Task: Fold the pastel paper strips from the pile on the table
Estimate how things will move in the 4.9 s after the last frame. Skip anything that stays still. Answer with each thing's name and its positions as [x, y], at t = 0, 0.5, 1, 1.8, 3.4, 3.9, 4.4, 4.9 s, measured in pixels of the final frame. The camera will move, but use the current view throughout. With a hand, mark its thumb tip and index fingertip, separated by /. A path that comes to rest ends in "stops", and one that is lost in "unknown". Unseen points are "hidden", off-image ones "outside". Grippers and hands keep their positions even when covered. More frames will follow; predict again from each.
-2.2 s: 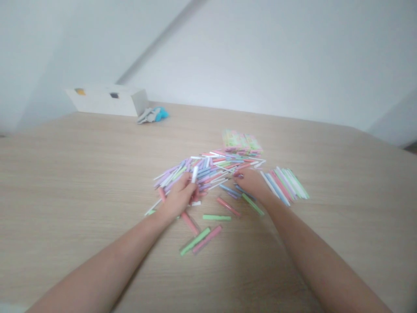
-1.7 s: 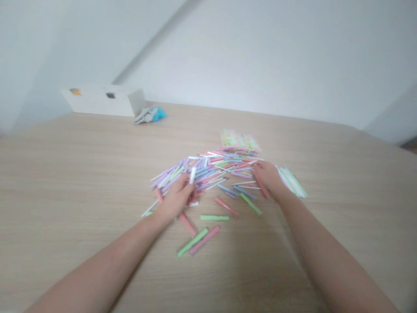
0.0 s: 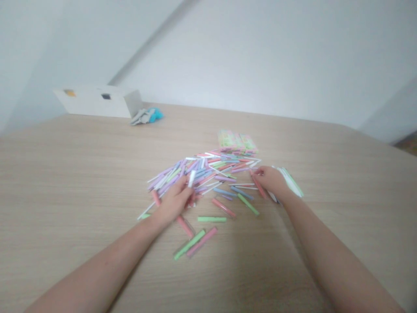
white paper tube: [192, 178] [192, 179] [193, 179] [192, 179] [161, 158] [157, 157] [159, 158] [162, 159]
white paper tube: hidden hidden hidden hidden [176, 206] [195, 205] [193, 209] [193, 209]
left hand: [195, 189]/[194, 190] [193, 191]/[193, 193] [194, 190]/[194, 193] [193, 190]/[193, 192] [167, 170]/[166, 168] [164, 169]/[162, 166] [164, 169]/[164, 167] [166, 170]/[166, 168]
right hand: [253, 172]/[256, 175] [255, 171]/[263, 179] [258, 171]/[258, 172] [241, 173]/[236, 171] [187, 207]/[181, 199] [208, 203]/[202, 198] [200, 190]/[192, 187] [205, 187]/[198, 186]

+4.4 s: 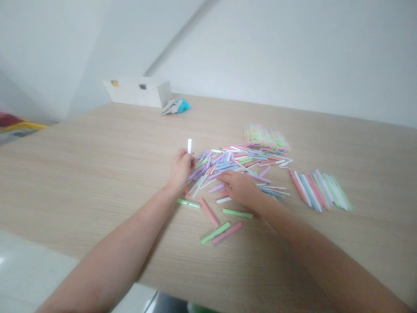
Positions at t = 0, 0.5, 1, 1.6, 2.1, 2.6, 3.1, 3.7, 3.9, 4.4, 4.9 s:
white paper tube: [190, 147] [192, 149] [195, 151] [201, 153] [209, 161] [211, 163] [225, 182] [228, 188] [229, 188] [228, 187] [226, 184]
left hand: [194, 158]/[193, 157] [196, 160]/[195, 158] [199, 162]/[199, 161] [202, 165]/[204, 166] [214, 168]/[214, 171] [212, 169]/[213, 171] [220, 187]/[226, 183] [223, 191]/[229, 189] [222, 191]/[230, 188] [222, 191]/[229, 186] [220, 187]/[225, 185]
right hand: [226, 183]/[217, 179] [230, 181]/[223, 179] [225, 179]/[223, 180] [228, 177]/[225, 178] [244, 175]/[242, 178] [244, 167]/[235, 163] [245, 174]/[234, 168] [239, 171]/[239, 171] [238, 171]/[239, 172] [244, 170]/[243, 169] [249, 169]/[244, 167]

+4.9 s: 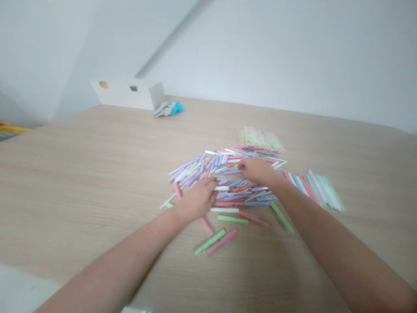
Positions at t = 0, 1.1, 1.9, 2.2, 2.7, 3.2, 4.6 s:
white paper tube: [221, 189] [221, 188] [225, 190] [223, 189] [225, 196] [227, 206] [222, 205]
left hand: [215, 192]/[220, 190] [215, 191]/[220, 188] [223, 195]/[229, 197] [223, 194]/[225, 197] [229, 200]/[233, 197] [235, 210]/[241, 209] [215, 201]/[229, 201]
right hand: [244, 171]/[239, 170] [254, 169]/[250, 167] [247, 178]/[247, 181] [249, 176]/[246, 178] [249, 198]/[245, 188] [232, 217]/[230, 193] [278, 205]/[272, 206]

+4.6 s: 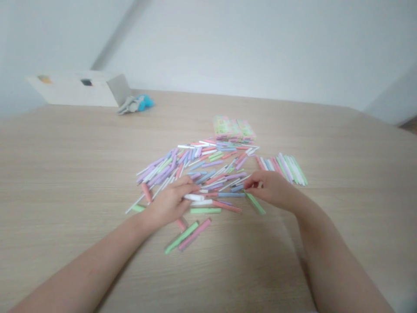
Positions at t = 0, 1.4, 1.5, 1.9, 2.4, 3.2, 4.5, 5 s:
blue paper tube: [231, 195] [234, 172] [234, 172] [228, 179] [225, 186] stops
right hand: [249, 189]/[244, 190] [243, 174]/[241, 178] [242, 174]/[241, 178] [237, 178]/[235, 179] [245, 204]/[240, 202] [217, 187]/[217, 191] [226, 173]/[223, 169] [229, 170]/[227, 167]

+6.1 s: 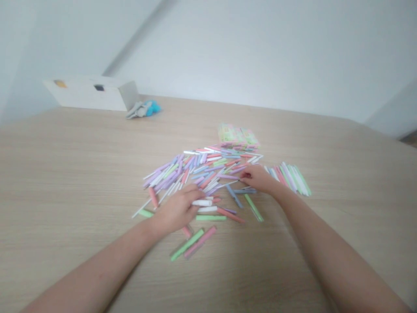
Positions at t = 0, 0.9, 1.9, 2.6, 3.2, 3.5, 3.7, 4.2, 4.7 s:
right hand: [243, 179]/[242, 181] [238, 164]/[231, 160] unknown

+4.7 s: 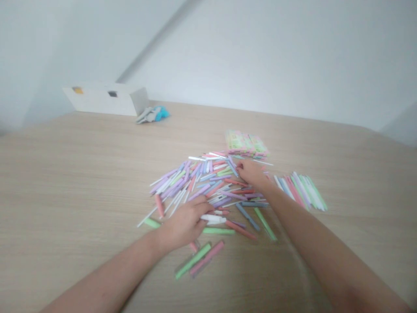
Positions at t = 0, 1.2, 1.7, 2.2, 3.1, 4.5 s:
right hand: [239, 167]/[238, 169] [209, 176]/[201, 169] [225, 177]/[218, 171] [230, 175]/[222, 174] [229, 159]/[227, 160] [212, 176]/[208, 175]

